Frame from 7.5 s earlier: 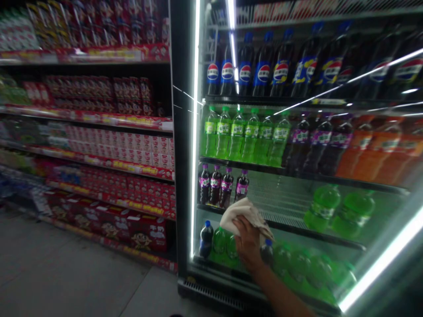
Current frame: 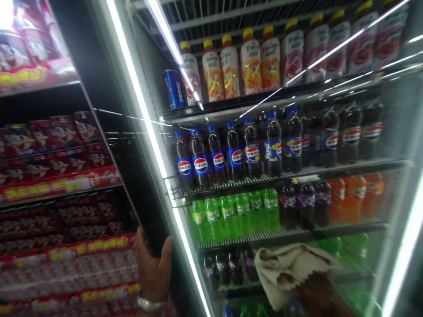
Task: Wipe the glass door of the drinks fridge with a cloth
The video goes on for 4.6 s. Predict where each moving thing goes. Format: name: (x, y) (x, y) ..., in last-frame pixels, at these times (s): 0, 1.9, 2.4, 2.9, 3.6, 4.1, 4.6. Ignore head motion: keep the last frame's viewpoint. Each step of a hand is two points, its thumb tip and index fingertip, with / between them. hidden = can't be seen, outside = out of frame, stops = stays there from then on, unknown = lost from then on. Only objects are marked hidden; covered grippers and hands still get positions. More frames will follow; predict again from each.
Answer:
off-white cleaning cloth: (291, 271) (317, 249) (369, 225) outside (260, 227) (207, 234) (256, 215)
right hand: (295, 284)/(275, 274) (331, 263)/(316, 248) unknown

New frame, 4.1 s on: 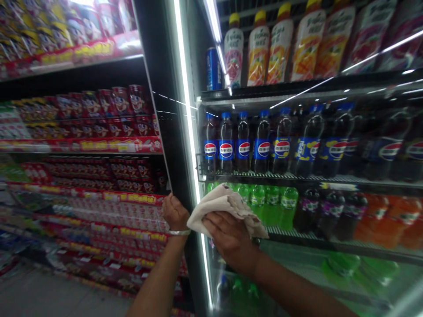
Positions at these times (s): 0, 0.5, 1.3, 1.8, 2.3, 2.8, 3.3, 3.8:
off-white cleaning cloth: (225, 210) (275, 206) outside outside outside (307, 191) (230, 190) (204, 212)
right hand: (212, 230)/(202, 220) (267, 228)/(253, 217) outside outside outside (282, 211)/(274, 198) (223, 211)/(208, 202) (195, 233)/(187, 224)

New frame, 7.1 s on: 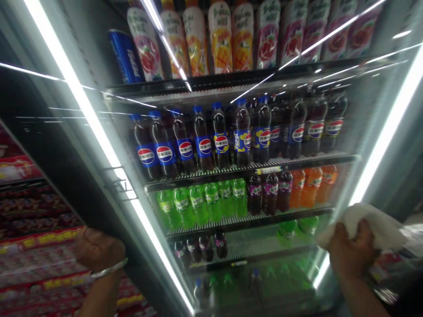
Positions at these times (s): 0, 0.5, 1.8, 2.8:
off-white cleaning cloth: hidden (316, 227) (209, 238) (165, 203)

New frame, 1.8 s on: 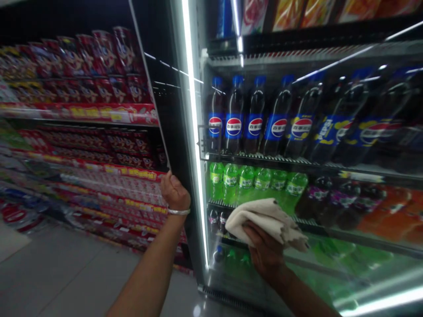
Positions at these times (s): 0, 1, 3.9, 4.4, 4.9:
off-white cleaning cloth: (266, 222) (246, 175) hidden outside (390, 209)
right hand: (255, 238)/(244, 228) (241, 202)/(224, 190) unknown

